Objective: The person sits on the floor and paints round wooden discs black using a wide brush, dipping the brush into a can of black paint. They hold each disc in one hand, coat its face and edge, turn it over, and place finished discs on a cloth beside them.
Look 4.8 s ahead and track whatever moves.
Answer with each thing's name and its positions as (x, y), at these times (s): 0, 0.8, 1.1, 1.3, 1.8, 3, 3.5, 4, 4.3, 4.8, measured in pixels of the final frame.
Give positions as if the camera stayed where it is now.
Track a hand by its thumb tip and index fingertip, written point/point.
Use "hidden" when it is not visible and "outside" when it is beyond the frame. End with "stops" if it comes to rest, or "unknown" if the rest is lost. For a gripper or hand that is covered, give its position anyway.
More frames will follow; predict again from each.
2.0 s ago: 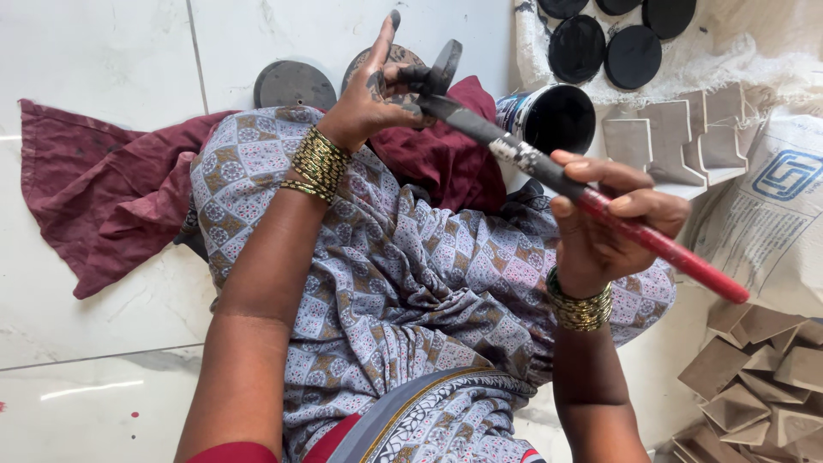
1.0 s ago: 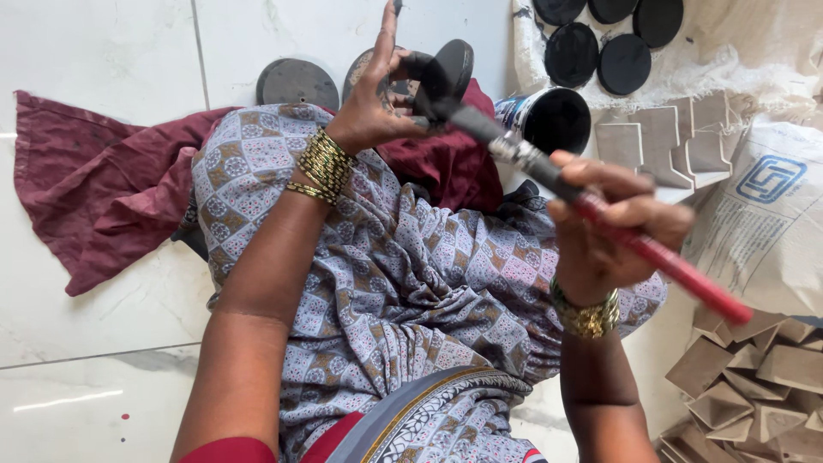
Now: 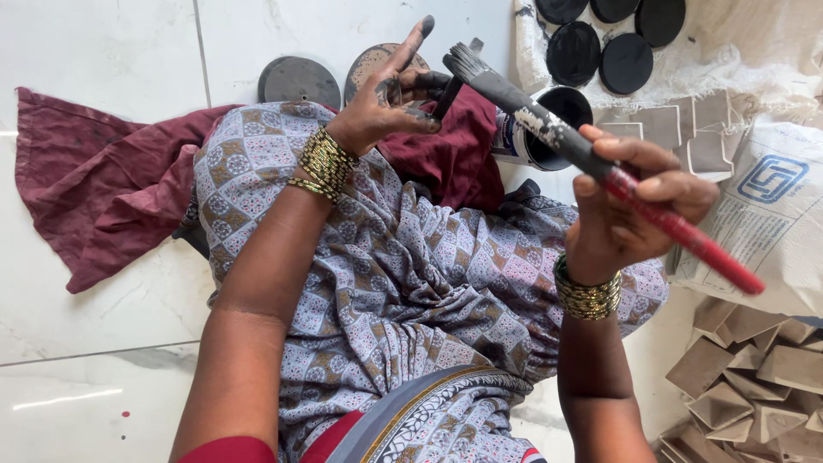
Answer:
wide paintbrush with red handle: (602, 171) (572, 241) (599, 208) (597, 209) (649, 257) (651, 251) (656, 214) (652, 159) (580, 152) (667, 167)
black painted wooden disc: (455, 81) (452, 71) (452, 82) (448, 90) (452, 131) (449, 135) (452, 132) (436, 98) (441, 111) (440, 108)
left hand: (434, 132)/(423, 21) (431, 128)/(426, 26) (435, 141)/(427, 23) (427, 129)/(422, 25) (414, 188)/(421, 35) (432, 205)/(409, 42) (447, 200)/(416, 44) (435, 151)/(369, 15) (434, 155)/(378, 27) (434, 161)/(379, 30)
right hand: (581, 181)/(651, 178) (544, 233)/(611, 242) (571, 213)/(646, 217) (570, 212)/(645, 215) (629, 256)/(717, 257) (633, 255)/(716, 245) (637, 219)/(721, 217) (628, 155)/(678, 156) (566, 152)/(597, 156) (667, 172)/(715, 167)

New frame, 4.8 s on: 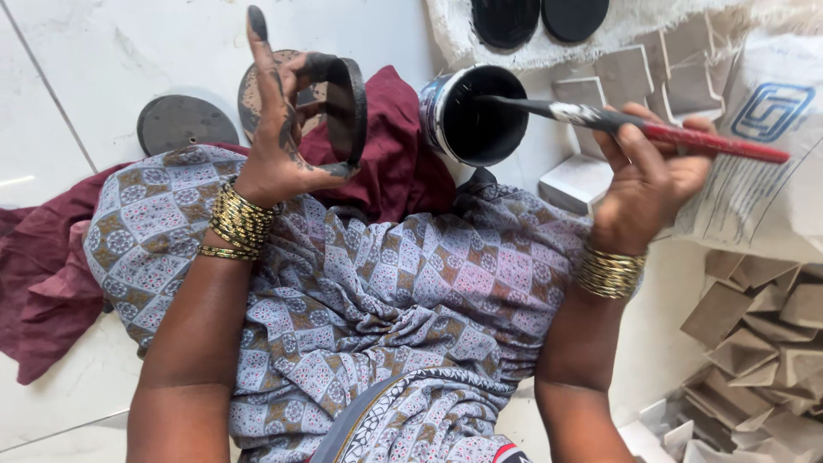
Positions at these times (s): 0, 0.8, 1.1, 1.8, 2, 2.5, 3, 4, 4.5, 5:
wide paintbrush with red handle: (630, 126) (585, 171) (592, 162) (601, 197) (599, 161) (629, 193) (628, 184) (728, 362) outside outside
black painted wooden disc: (346, 114) (367, 129) (371, 138) (370, 137) (376, 145) (384, 151) (385, 149) (422, 201) (445, 233) (454, 224)
left hand: (356, 174)/(245, 41) (377, 199)/(283, 57) (378, 209)/(286, 62) (377, 202)/(285, 61) (380, 207)/(295, 66) (386, 184)/(357, 132) (390, 184)/(367, 140) (408, 245)/(385, 143) (429, 311)/(405, 177) (438, 238)/(409, 155)
right hand: (629, 133)/(687, 117) (579, 178)/(660, 164) (595, 165)/(675, 149) (593, 195)/(676, 167) (596, 168)/(675, 162) (633, 200)/(730, 178) (631, 191)/(722, 178) (729, 363)/outside outside outside

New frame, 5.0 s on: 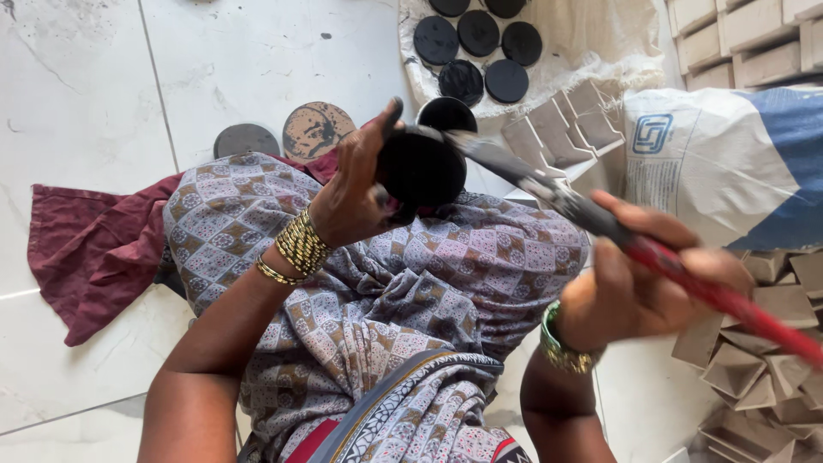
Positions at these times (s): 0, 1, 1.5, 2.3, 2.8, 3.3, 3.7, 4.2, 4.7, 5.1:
wide paintbrush with red handle: (630, 242) (640, 305) (586, 279) (589, 251) (608, 217) (528, 273) (590, 231) (558, 225) (539, 223) (498, 267)
black painted wooden disc: (420, 167) (442, 182) (416, 136) (394, 126) (370, 149) (351, 142) (359, 165) (330, 203) (330, 180) (314, 174)
left hand: (413, 187)/(389, 112) (419, 241)/(410, 147) (422, 196)/(297, 80) (362, 130)/(392, 117) (300, 147)/(381, 123) (281, 155)/(369, 122) (291, 167)/(385, 141) (257, 188)/(353, 168) (265, 186)/(355, 159) (252, 190)/(352, 152)
right hand: (614, 240)/(702, 255) (621, 301)/(710, 325) (570, 278)/(648, 293) (574, 253)/(646, 252) (607, 223)/(658, 223) (526, 274)/(573, 273) (594, 237)/(630, 242) (552, 228)/(599, 224) (535, 228)/(577, 222) (498, 271)/(540, 259)

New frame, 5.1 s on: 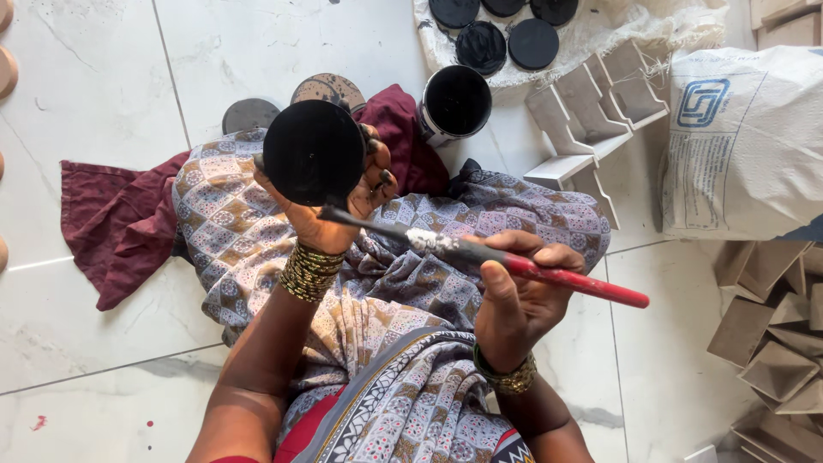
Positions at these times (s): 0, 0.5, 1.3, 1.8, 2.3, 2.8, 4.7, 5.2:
wide paintbrush with red handle: (495, 258) (611, 260) (695, 200) (671, 164) (676, 205) (660, 222) hidden hidden
black painted wooden disc: (314, 153) (397, 225) (392, 136) (483, 6) (581, 19) (605, 16) hidden (606, 4)
left hand: (251, 170)/(353, 129) (369, 293)/(331, 119) (389, 201)/(307, 54) (469, 68)/outside (537, 66)/outside (567, 68)/outside (235, 67)/(269, 52) (198, 69)/(227, 51)
right hand: (495, 262)/(543, 252) (609, 269)/(662, 264) (724, 216)/(743, 218) (678, 173)/(693, 183) (680, 208)/(695, 214) (668, 230)/(684, 234) unknown

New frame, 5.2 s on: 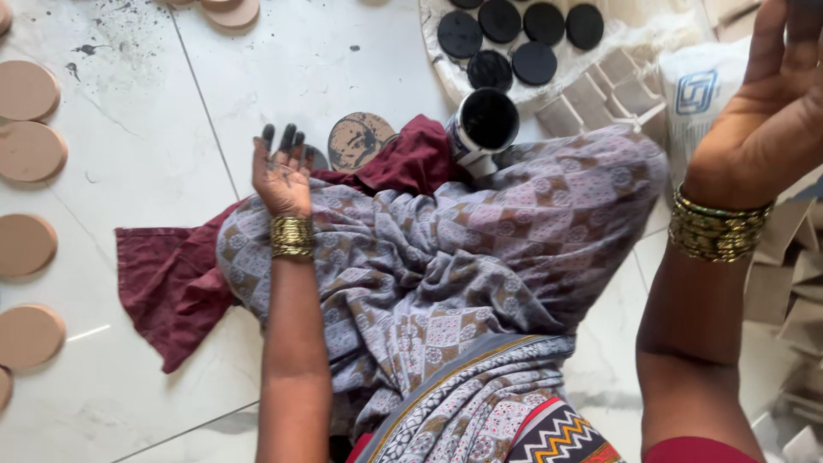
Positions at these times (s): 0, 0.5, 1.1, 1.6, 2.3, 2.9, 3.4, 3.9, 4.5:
wide paintbrush with red handle: hidden (778, 55) (668, 14) (656, 12) outside (641, 32) (640, 72) (518, 113) (535, 115)
left hand: (247, 128)/(266, 108) (272, 99)/(291, 79) (271, 129)/(288, 112) (266, 143)/(284, 127) (274, 125)/(292, 109) (266, 135)/(289, 107) (287, 120)/(310, 97) (299, 113)/(321, 94) (302, 121)/(325, 102)
right hand: outside (786, 48)/(817, 52) (656, 7)/outside (643, 5)/outside outside unknown

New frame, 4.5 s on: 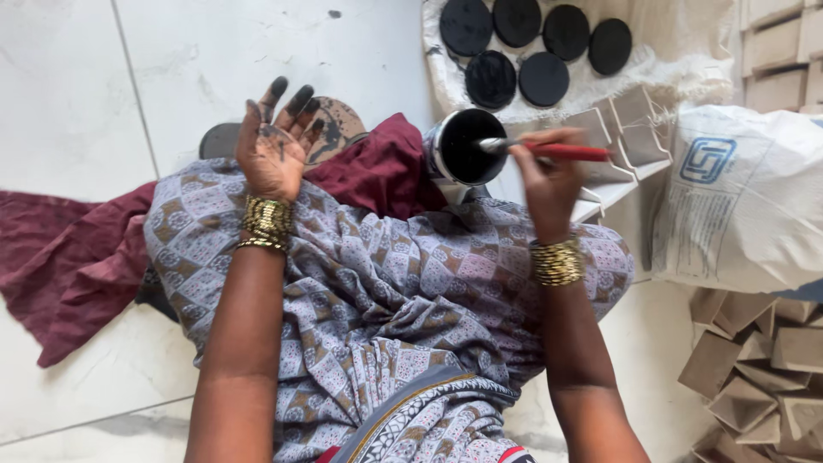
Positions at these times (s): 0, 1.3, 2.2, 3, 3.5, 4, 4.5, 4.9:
wide paintbrush with red handle: (530, 148) (496, 140) (505, 147) (512, 152) (517, 157) (522, 164) (531, 161) (526, 155)
unpainted tan wooden disc: outside outside outside outside outside outside outside (372, 39)
left hand: (246, 98)/(284, 74) (265, 76)/(291, 62) (309, 73)/(340, 69) (396, 93)/(404, 25) (372, 14)/outside outside outside (383, 93)/outside
right hand: (513, 145)/(538, 134) (477, 145)/(496, 135) (489, 149)/(506, 139) (491, 153)/(513, 141) (498, 159)/(520, 148) (501, 170)/(523, 157) (513, 168)/(536, 155) (505, 158)/(529, 146)

